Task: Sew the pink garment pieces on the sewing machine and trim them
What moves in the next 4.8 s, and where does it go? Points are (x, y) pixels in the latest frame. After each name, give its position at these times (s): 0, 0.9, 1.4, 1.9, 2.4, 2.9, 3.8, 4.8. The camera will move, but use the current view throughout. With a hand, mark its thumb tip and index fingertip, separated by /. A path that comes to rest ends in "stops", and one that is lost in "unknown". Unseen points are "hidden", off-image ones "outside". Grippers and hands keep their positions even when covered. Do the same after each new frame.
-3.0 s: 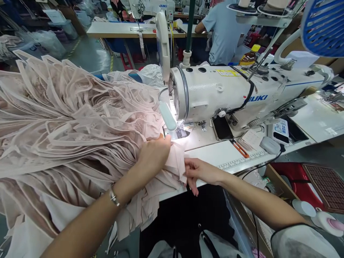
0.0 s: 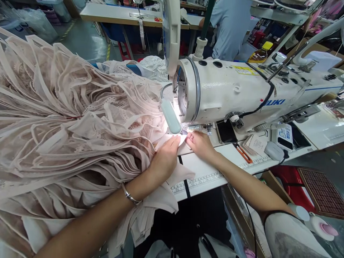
pink lace garment: (160, 142) (163, 143) (161, 147) (161, 146) (161, 145) (159, 144) (159, 135) (159, 134)
small pink fabric tab: (183, 140) (185, 142) (184, 143) (187, 142) (189, 142) (190, 143) (187, 144) (185, 142)
left hand: (174, 148)/(182, 139) (177, 152)/(184, 145) (181, 150)/(184, 149) (183, 150)/(186, 142) (181, 148)/(186, 141) (181, 146)/(185, 139) unknown
right hand: (188, 138)/(188, 142) (187, 136)/(187, 142) (189, 141)/(181, 142) (194, 140)/(179, 136) (191, 138)/(179, 134) (190, 137)/(180, 137) (194, 140)/(182, 139) (191, 144)/(184, 150)

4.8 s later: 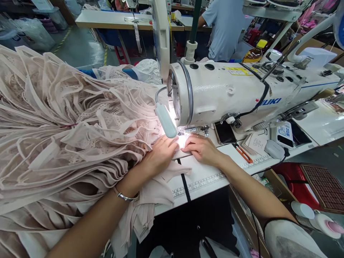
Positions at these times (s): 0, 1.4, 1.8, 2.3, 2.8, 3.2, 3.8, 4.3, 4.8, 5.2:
pink lace garment: (157, 138) (157, 137) (156, 136) (156, 135) (155, 133) (154, 129) (153, 129) (152, 126) stops
left hand: (176, 148)/(176, 150) (176, 147)/(178, 151) (174, 150)/(178, 148) (180, 154)/(176, 148) (174, 143)/(176, 142) (175, 142)/(178, 134) (175, 140)/(176, 137) stops
right hand: (189, 147)/(183, 153) (191, 146)/(182, 149) (189, 146)/(182, 151) (193, 145)/(181, 147) (191, 143)/(180, 143) (188, 142)/(178, 139) (190, 140)/(184, 140) (194, 142)/(181, 138) stops

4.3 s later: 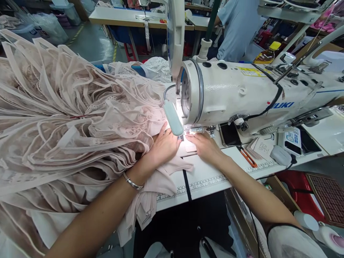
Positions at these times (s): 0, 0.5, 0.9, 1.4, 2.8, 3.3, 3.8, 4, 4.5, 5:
small pink fabric tab: hidden hidden hidden hidden (261, 149) (219, 149) (211, 155) (200, 142) (189, 145) (188, 142)
left hand: (179, 139)/(179, 134) (179, 138)/(179, 135) (179, 137)/(180, 134) (180, 138)/(179, 134) (168, 159)/(173, 152) (178, 149)/(179, 152) (181, 151)/(188, 147) (181, 153)/(187, 147) (177, 151)/(184, 145) (179, 149)/(185, 142)
right hand: (198, 142)/(185, 137) (198, 142)/(184, 137) (198, 142)/(185, 135) (194, 139)/(185, 137) (260, 150)/(259, 149) (224, 154)/(221, 156) (219, 147)/(212, 147) (212, 143)/(203, 140) (193, 144)/(197, 148) (189, 138)/(192, 144)

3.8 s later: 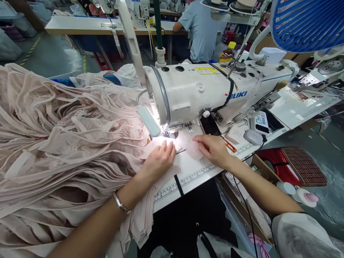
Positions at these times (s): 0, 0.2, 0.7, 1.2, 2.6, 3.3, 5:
pink lace garment: (150, 150) (149, 151) (147, 150) (149, 147) (149, 153) (149, 152) (144, 144)
small pink fabric tab: (193, 149) (184, 140) (175, 144) (173, 142) (174, 144) stops
right hand: (200, 140)/(194, 141) (194, 138)/(186, 137) (178, 143)/(183, 146) (174, 138)/(177, 143) (180, 140)/(168, 139) (179, 137)/(168, 138) (182, 138)/(173, 140)

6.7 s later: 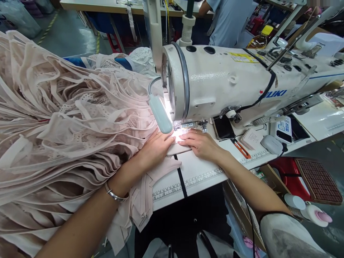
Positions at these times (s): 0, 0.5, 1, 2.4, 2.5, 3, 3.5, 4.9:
pink lace garment: (150, 133) (151, 128) (148, 124) (146, 121) (146, 121) (145, 122) (145, 121) hidden
left hand: (171, 145)/(175, 143) (171, 141)/(173, 140) (171, 139)/(172, 137) (170, 133)/(172, 135) (170, 133)/(171, 135) (169, 133)/(171, 134) (170, 134)/(172, 133) (161, 158)/(170, 148)
right hand: (189, 141)/(178, 145) (189, 139)/(176, 139) (188, 138)/(174, 134) (193, 139)/(178, 134) (193, 139)/(177, 135) (192, 138)/(177, 132) (190, 137)/(177, 132) (211, 153)/(207, 152)

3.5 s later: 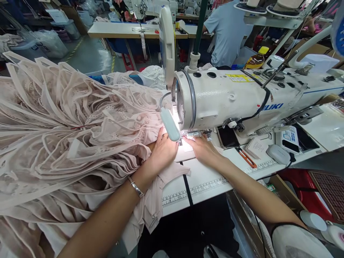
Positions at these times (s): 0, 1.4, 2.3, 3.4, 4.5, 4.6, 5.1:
small pink fabric tab: hidden (213, 152) (189, 147) (186, 149) (187, 148) stops
left hand: (176, 141)/(177, 141) (168, 164)/(176, 155) (177, 158)/(182, 150) (176, 160)/(185, 150) (182, 155)/(188, 148) (182, 154)/(188, 147) (182, 153)/(186, 145)
right hand: (195, 145)/(182, 140) (216, 162)/(211, 160) (197, 147)/(195, 149) (189, 143)/(189, 147) (195, 145)/(182, 141) (197, 145)/(182, 141) (192, 143)/(182, 140)

